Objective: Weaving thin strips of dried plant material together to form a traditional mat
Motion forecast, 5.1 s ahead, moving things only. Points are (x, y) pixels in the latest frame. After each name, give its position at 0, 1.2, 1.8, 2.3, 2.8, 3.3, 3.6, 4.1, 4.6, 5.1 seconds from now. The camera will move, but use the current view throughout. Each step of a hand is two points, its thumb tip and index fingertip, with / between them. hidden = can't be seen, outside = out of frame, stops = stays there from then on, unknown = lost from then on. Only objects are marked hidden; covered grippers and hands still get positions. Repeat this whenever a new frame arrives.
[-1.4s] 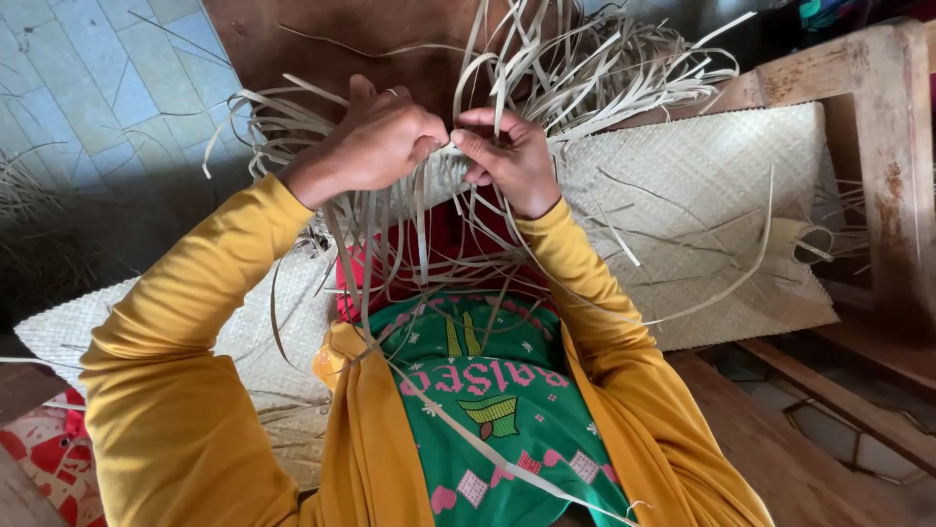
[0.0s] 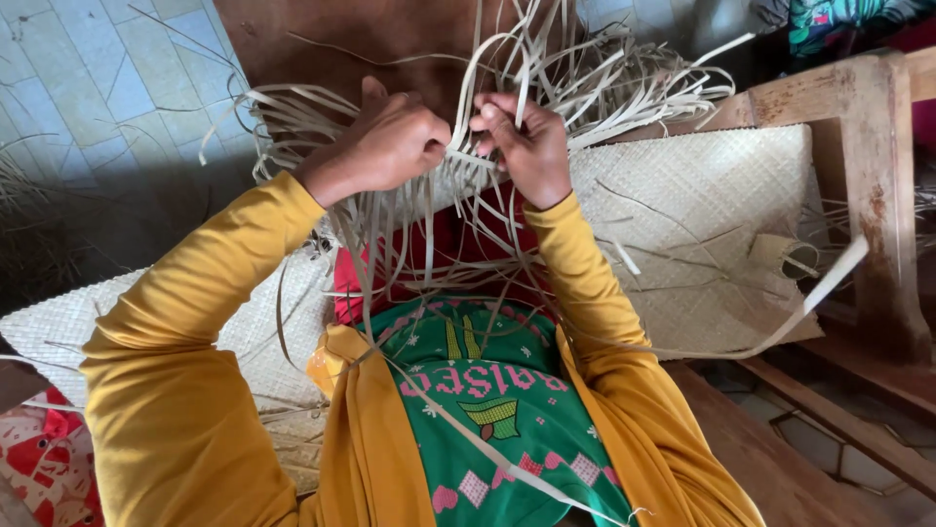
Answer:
left hand: (430, 145)/(413, 166) (453, 148)/(439, 158) (453, 147)/(442, 166) (446, 156)/(420, 168) (443, 149)/(426, 166) (454, 142)/(435, 151) (455, 155)/(444, 166) (448, 161)/(426, 172) (445, 158)/(433, 169) (460, 156)/(425, 160)
right hand: (485, 114)/(481, 97) (513, 168)/(516, 150) (456, 195)/(457, 189) (536, 161)/(531, 141) (479, 167)/(482, 156) (535, 207)/(545, 194) (468, 189)/(455, 191) (480, 174)/(473, 178) (478, 157)/(479, 148) (454, 196)/(456, 188)

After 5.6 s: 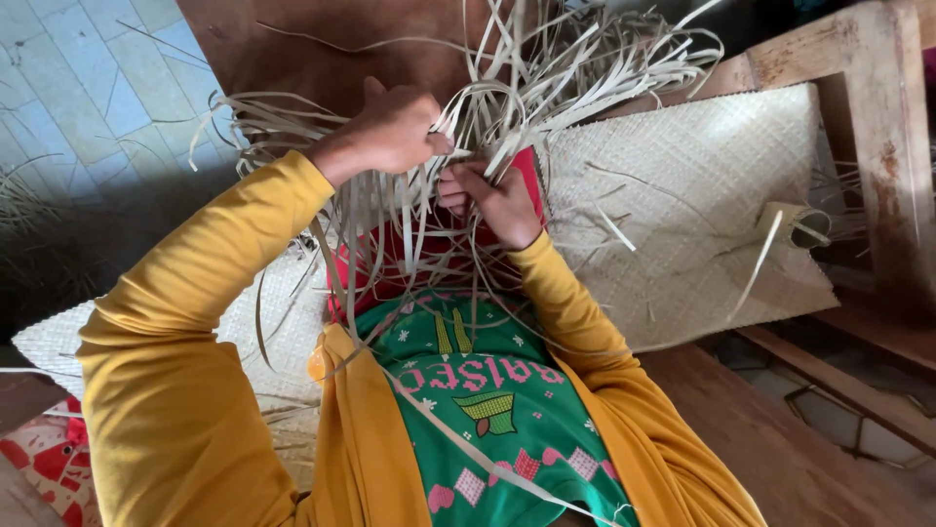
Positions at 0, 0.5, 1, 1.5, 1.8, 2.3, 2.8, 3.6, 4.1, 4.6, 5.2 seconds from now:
left hand: (450, 146)/(421, 154) (436, 159)/(415, 156) (431, 146)/(405, 157) (439, 148)/(417, 146) (445, 141)/(419, 146) (444, 153)/(431, 151) (439, 147)/(422, 157) (452, 143)/(428, 147) (445, 160)/(441, 150) (448, 154)/(439, 147) (455, 145)/(431, 148)
right hand: (460, 171)/(446, 173) (497, 129)/(484, 131) (461, 147)/(461, 139) (451, 180)/(449, 169) (473, 166)/(468, 155) (483, 138)/(473, 144) (474, 151)/(470, 142) (484, 163)/(490, 154) (494, 138)/(488, 124) (482, 153)/(478, 151) (466, 193)/(463, 183)

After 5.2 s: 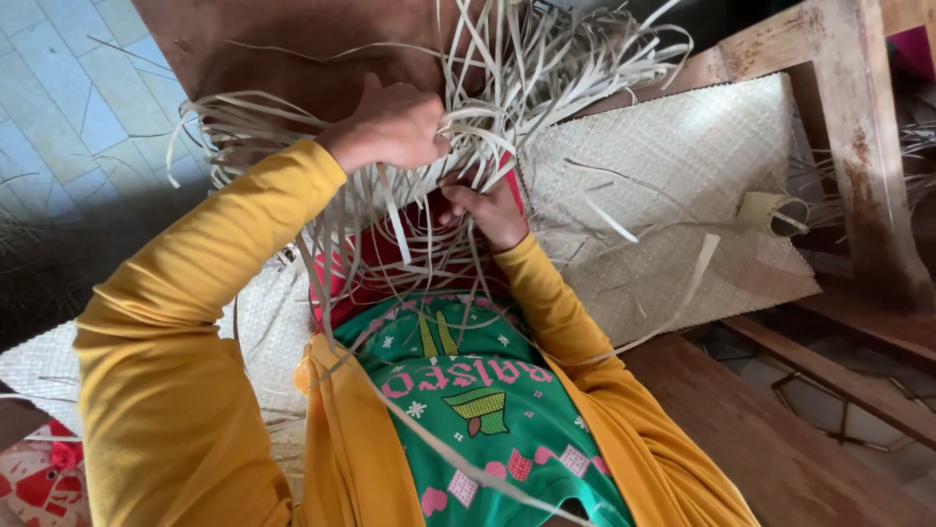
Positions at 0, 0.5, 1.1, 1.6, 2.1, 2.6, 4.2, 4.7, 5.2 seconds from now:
left hand: (436, 143)/(413, 147) (419, 131)/(411, 138) (445, 144)/(428, 139) (462, 134)/(444, 127) unknown
right hand: (450, 192)/(447, 181) (790, 252)/(670, 263) (824, 272)/(826, 278) (419, 228)/(425, 179) (419, 243)/(434, 185) (477, 222)/(475, 191) (461, 171)/(466, 149) (458, 173)/(457, 163) (458, 166)/(454, 163)

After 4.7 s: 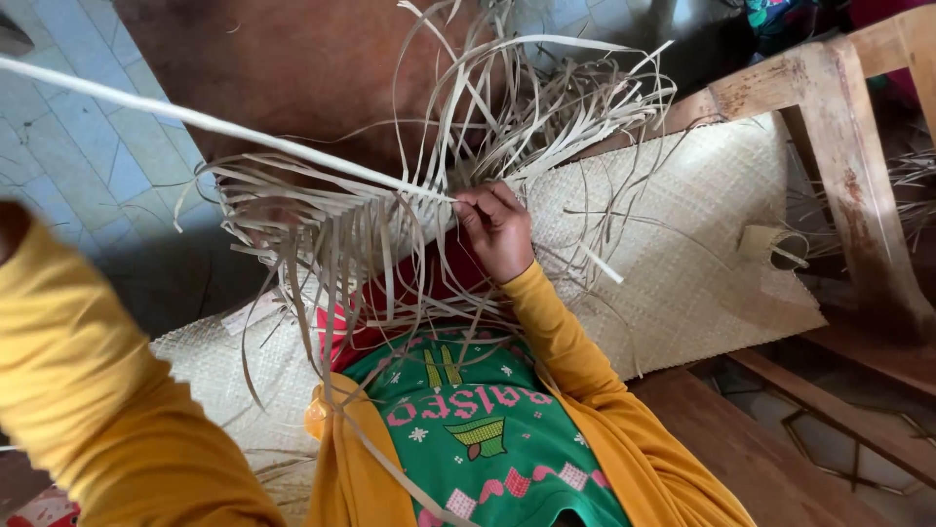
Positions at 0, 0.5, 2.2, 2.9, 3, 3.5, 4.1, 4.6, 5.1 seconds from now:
partly woven mat with loose strips: (446, 205) (449, 198) (413, 203) (422, 192) (420, 195) (414, 193) (412, 199) (410, 205) (422, 189)
right hand: (456, 204)/(454, 195) (455, 198)/(451, 196) (422, 227)/(414, 213) (417, 166)/(409, 145) (410, 165)/(405, 145) (407, 163)/(408, 153) (403, 214)/(390, 202) (501, 181)/(500, 189) (427, 195)/(416, 194)

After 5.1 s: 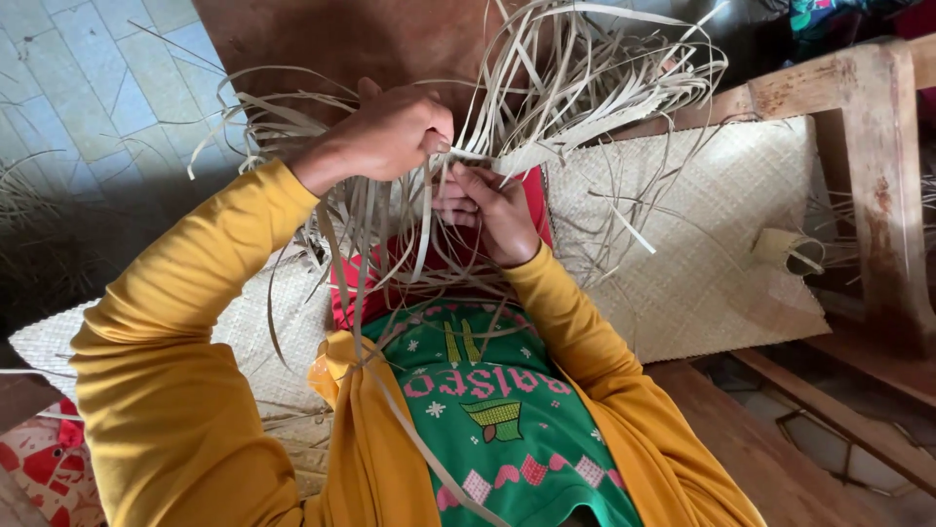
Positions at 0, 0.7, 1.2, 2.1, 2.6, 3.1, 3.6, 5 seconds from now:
left hand: (423, 140)/(427, 156) (434, 147)/(429, 170) (432, 142)/(419, 167) (442, 141)/(430, 159) (445, 148)/(426, 163) (439, 151)/(421, 167) (440, 149)/(428, 168) (455, 156)/(441, 156)
right hand: (461, 176)/(448, 173) (461, 177)/(456, 176) (485, 143)/(480, 124) (463, 186)/(469, 170) (459, 180)/(451, 178) (537, 131)/(529, 117) (481, 155)/(488, 138) (469, 187)/(463, 183)

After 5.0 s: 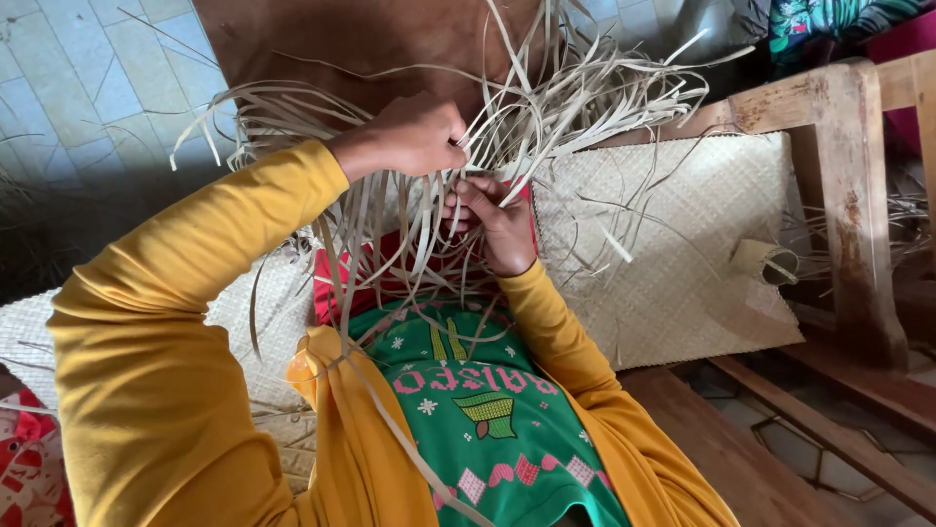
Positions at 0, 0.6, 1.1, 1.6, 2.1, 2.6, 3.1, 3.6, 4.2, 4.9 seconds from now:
right hand: (466, 189)/(460, 185) (496, 165)/(492, 161) (473, 188)/(476, 180) (533, 199)/(538, 171) (459, 180)/(455, 183) (556, 145)/(545, 136) (482, 158)/(485, 146) (459, 191)/(454, 181) (469, 183)/(465, 184) (495, 159)/(495, 143)

